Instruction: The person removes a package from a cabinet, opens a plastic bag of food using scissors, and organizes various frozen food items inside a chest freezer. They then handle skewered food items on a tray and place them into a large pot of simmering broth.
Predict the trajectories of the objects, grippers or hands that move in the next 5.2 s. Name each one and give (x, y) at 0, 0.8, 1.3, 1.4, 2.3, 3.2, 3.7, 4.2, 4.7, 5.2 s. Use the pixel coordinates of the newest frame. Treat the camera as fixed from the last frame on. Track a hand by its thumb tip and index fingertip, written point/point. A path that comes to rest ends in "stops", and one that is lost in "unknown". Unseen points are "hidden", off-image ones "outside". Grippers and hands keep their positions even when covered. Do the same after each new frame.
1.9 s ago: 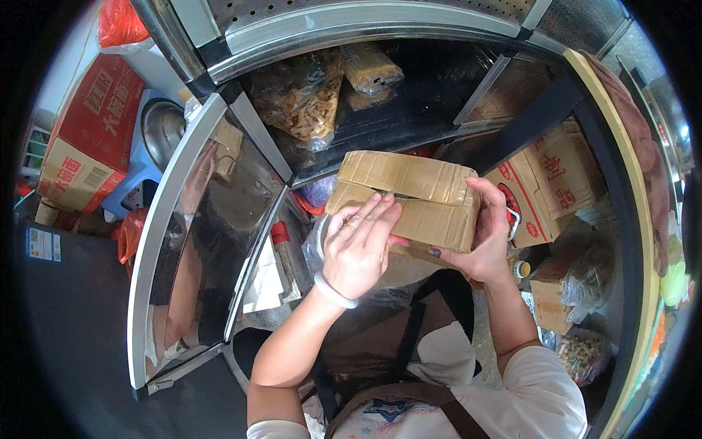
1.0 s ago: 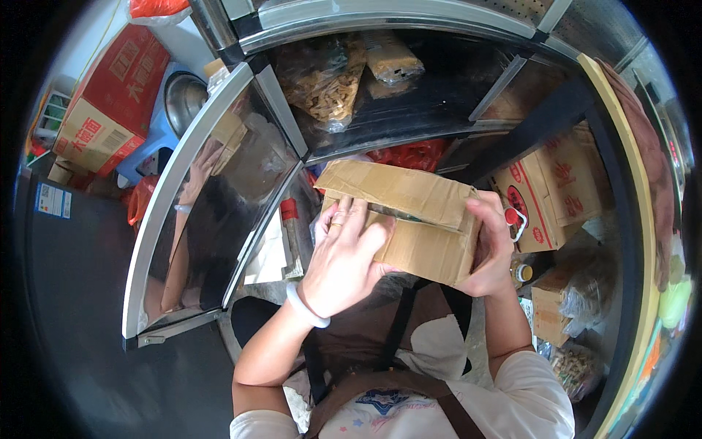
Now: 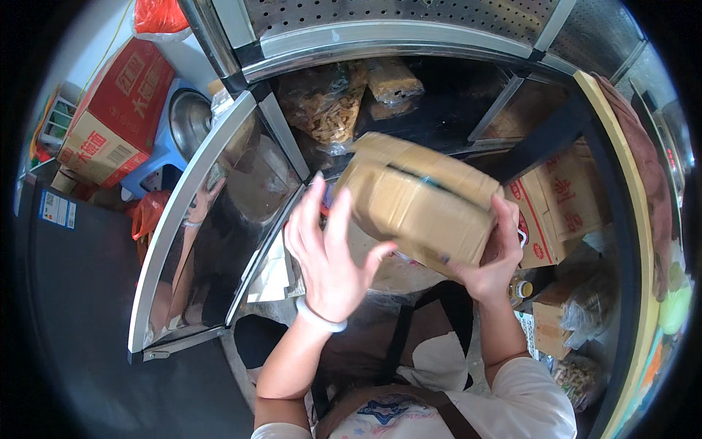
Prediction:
open cardboard box with shipping label: hidden hidden (201, 238) (201, 238) (201, 238) (201, 238) (201, 238) (201, 238) (219, 256) (216, 259)
metal-framed glass cabinet door: (214, 225) (214, 225) (214, 225) (214, 225) (214, 225) (214, 225) (214, 225) (244, 263) (134, 316) (180, 336)
clear-wrapped packet of tan dried food: (394, 80) (394, 80) (387, 84) (386, 85) (375, 93) hidden hidden hidden hidden hidden
left hand: (380, 238)/(342, 188) (359, 172)/(356, 166) (363, 177)/(359, 165) (362, 178)/(359, 166) (361, 175)/(359, 162) (361, 174)/(358, 167) (369, 172)/(368, 171) (226, 357)/(231, 355) (194, 251)/(191, 249) (192, 270)/(191, 269)
right hand: (442, 254)/(483, 198) (440, 55)/(474, 49) (463, 78)/(487, 76) (459, 78)/(482, 75) (402, 69)/(405, 61) (465, 87)/(486, 91) (447, 87)/(471, 85) (370, 239)/(351, 221) (207, 329)/(184, 265) (260, 369)/(232, 297)

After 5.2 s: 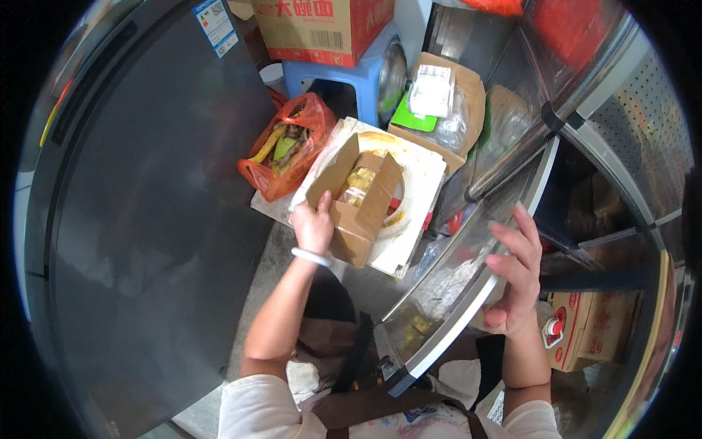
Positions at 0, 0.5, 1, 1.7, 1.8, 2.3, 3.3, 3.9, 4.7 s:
open cardboard box with shipping label: (354, 201) (314, 207) (59, 175) hidden hidden hidden hidden hidden hidden
green and yellow plastic food bag: (358, 184) (318, 197) (85, 166) hidden hidden hidden hidden hidden hidden
metal-framed glass cabinet door: (466, 269) (449, 245) (574, 177) (532, 157) (570, 187) hidden hidden hidden hidden
left hand: (326, 195)/(321, 193) (257, 184)/(254, 174) unknown
right hand: (482, 327)/(485, 257) (434, 288)/(454, 226) (633, 256)/(429, 162) (413, 186)/(411, 158) (441, 269)/(446, 251) unknown

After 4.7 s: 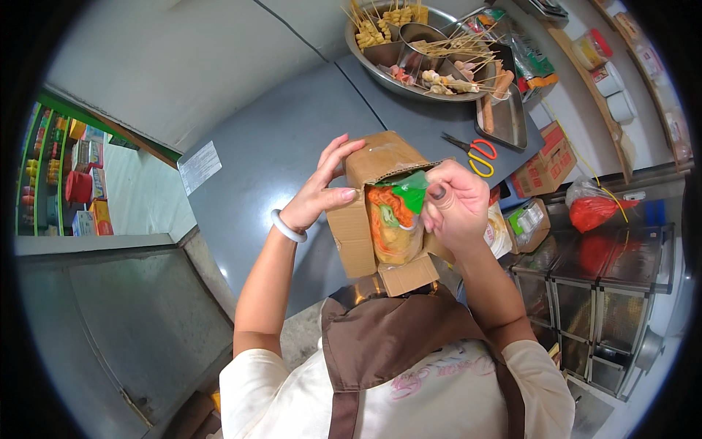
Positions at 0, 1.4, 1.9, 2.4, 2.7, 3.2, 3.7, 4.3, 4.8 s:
open cardboard box with shipping label: (384, 209) (256, 173) stops
green and yellow plastic food bag: (395, 217) (393, 189) (414, 171) (418, 165) (416, 167) (419, 176) (427, 174) (448, 186) (441, 186)
red and yellow scissors: (475, 153) (475, 153) (475, 153) (475, 153) (470, 154) (469, 157) (472, 186) (503, 173) (475, 165)
left hand: (353, 195)/(356, 144) (337, 207)/(328, 191) (382, 128)/(374, 134) (384, 108)/(379, 113) (396, 121)/(388, 105) (405, 145)/(395, 138) (422, 125)/(418, 124) (438, 151)/(441, 150) (442, 146)/(441, 146)
right hand: (425, 186)/(421, 194) (451, 162)/(449, 174) (483, 139)/(474, 144) (471, 176)/(487, 162) (463, 172)/(481, 154) (469, 171)/(480, 157) (477, 198)/(479, 191) (498, 205)/(512, 167) (472, 190)/(492, 160)

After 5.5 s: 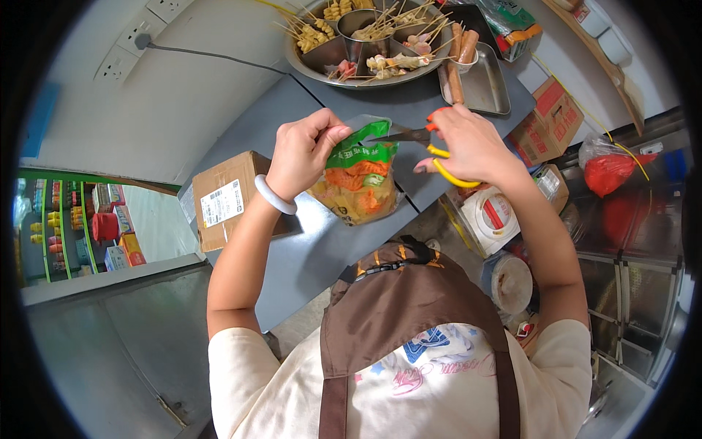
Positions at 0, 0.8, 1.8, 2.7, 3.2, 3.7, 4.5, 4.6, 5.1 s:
green and yellow plastic food bag: (358, 176) (358, 185) outside outside outside outside outside outside outside
left hand: (346, 129)/(336, 135) (338, 170)/(302, 130) (400, 428)/(411, 423) outside outside outside outside stops
right hand: (422, 165)/(437, 127) (361, 139)/(356, 135) outside outside outside outside outside outside outside

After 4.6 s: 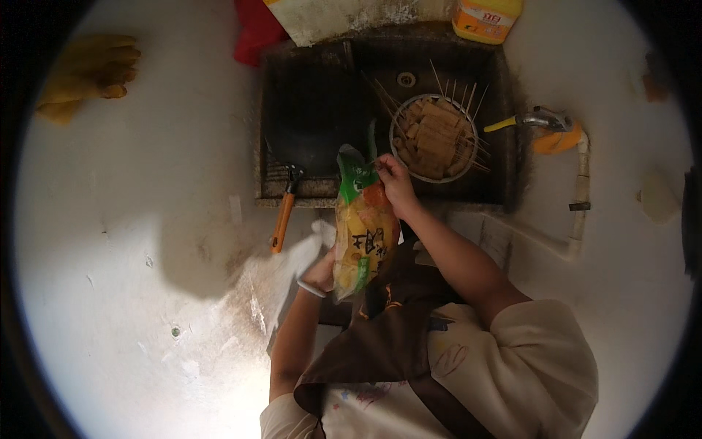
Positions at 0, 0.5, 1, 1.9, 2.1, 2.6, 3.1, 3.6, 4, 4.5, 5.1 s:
green and yellow plastic food bag: (362, 225) (367, 220) (374, 219) (416, 189) (417, 183) (417, 181) (409, 185) (406, 199) (400, 167) (308, 199) (292, 225)
left hand: (342, 241)/(357, 237) (350, 243)/(357, 240) (358, 248)/(360, 237) (410, 199)/(409, 196) (412, 202)/(410, 201) (414, 198)/(416, 195) (402, 194)/(398, 197) (387, 217)/(390, 190) (363, 206)/(371, 174) (291, 259)/(245, 225) (219, 206)/(228, 204)
right hand: (376, 165)/(372, 167) (383, 172)/(377, 166) (394, 159)/(380, 158) (439, 136)/(416, 139) (436, 135)/(413, 139) (420, 132)/(404, 136) (408, 135)/(395, 142) (407, 128)/(396, 134) (436, 58)/(434, 69) (263, 125)/(278, 124) (329, 175)/(317, 158)

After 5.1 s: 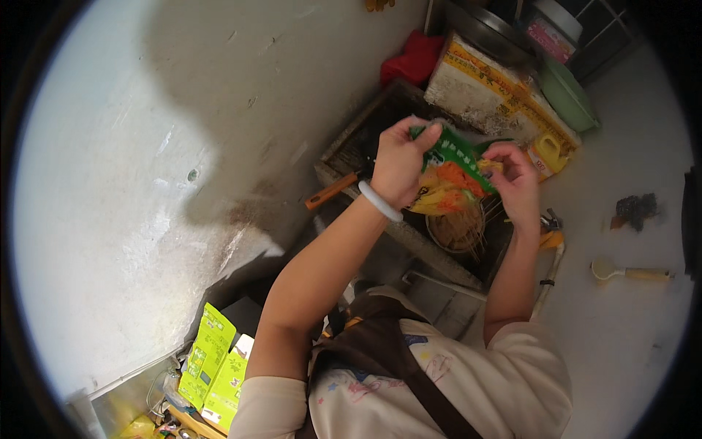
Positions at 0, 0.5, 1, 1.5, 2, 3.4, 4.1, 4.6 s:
green and yellow plastic food bag: (450, 173) (259, 301) outside outside outside outside outside outside
left hand: (436, 130)/(439, 134) (222, 287)/(230, 280) outside outside outside outside outside outside
right hand: (484, 167)/(487, 157) (313, 280)/(311, 277) unknown

